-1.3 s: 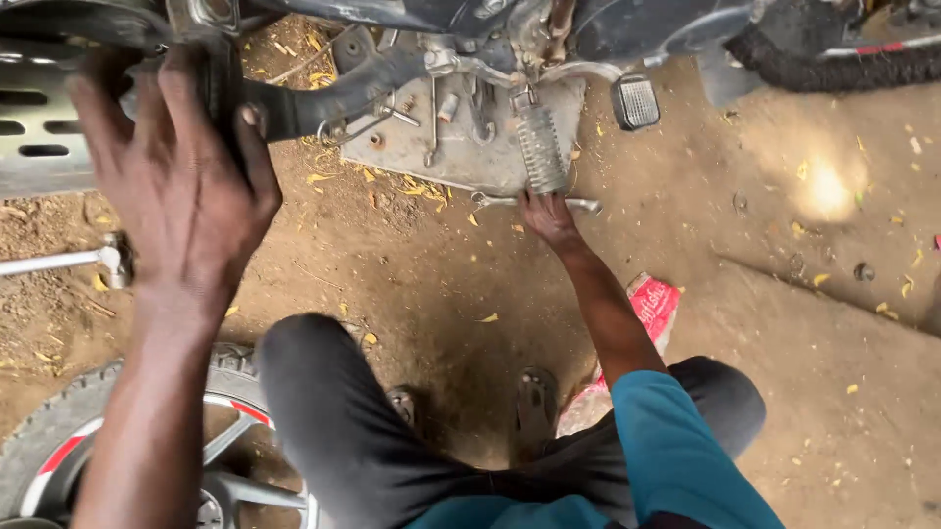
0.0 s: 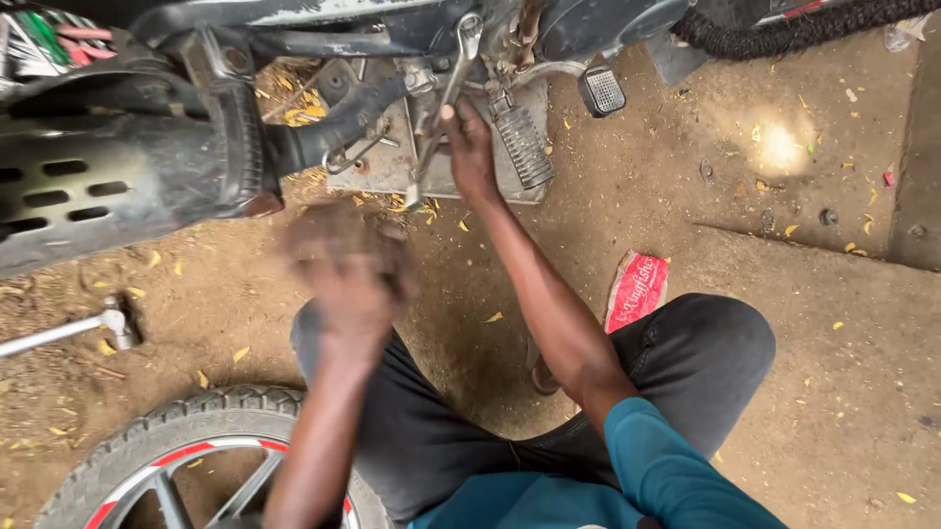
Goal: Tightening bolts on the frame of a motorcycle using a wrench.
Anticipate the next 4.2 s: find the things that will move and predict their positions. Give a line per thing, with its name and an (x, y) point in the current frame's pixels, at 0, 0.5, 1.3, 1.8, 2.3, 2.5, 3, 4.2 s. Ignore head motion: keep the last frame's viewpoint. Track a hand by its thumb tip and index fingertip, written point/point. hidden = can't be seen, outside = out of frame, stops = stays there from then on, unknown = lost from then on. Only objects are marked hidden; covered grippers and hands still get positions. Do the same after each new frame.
silver ring wrench: (444, 112) (426, 146) (432, 154) (424, 104) (440, 91) (439, 91) (462, 81) (429, 96)
left hand: (392, 240)/(364, 211) (428, 136)/(399, 102) (384, 202)/(345, 194) (405, 166)/(411, 155) (397, 153)/(409, 143) (407, 151)/(415, 147) (476, 114)/(479, 106) (389, 146)/(397, 136)
right hand: (444, 105)/(431, 100) (449, 174)/(446, 155) (428, 147)/(426, 128) (425, 112)/(419, 99) (431, 94)/(422, 75) (430, 95)/(421, 86) (462, 84)/(468, 62) (444, 69)/(450, 66)

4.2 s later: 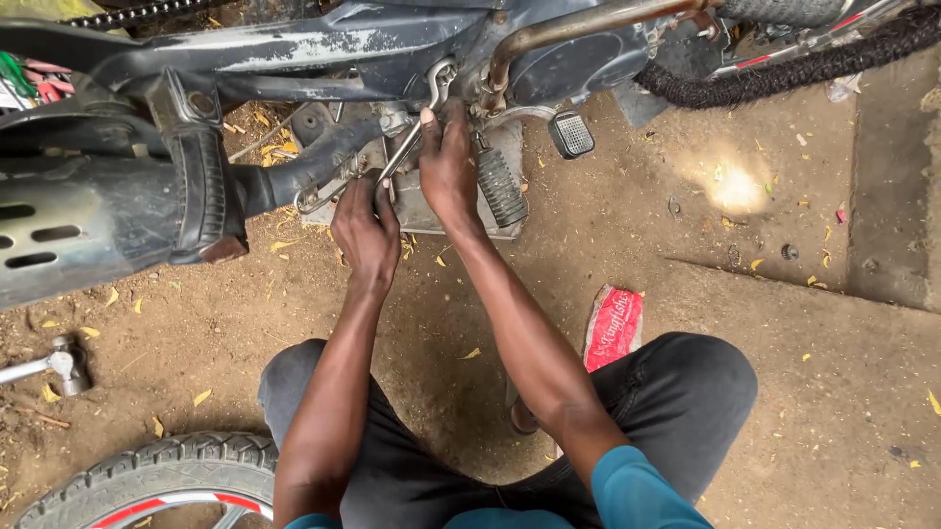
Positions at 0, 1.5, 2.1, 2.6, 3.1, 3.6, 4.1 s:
silver ring wrench: (412, 135) (460, 131) (413, 138) (399, 139) (397, 133) (417, 126) (424, 127)
left hand: (371, 184)/(379, 173) (455, 148)/(457, 116) (382, 186)/(383, 170) (367, 177)/(368, 161) (361, 172)/(364, 157) (397, 156)/(404, 140) (414, 155)/(419, 137)
right hand: (427, 110)/(433, 106) (467, 98)/(484, 72) (434, 115)/(453, 84) (422, 110)/(458, 68) (420, 108)/(450, 68) (424, 101)/(449, 55) (426, 104)/(452, 53)

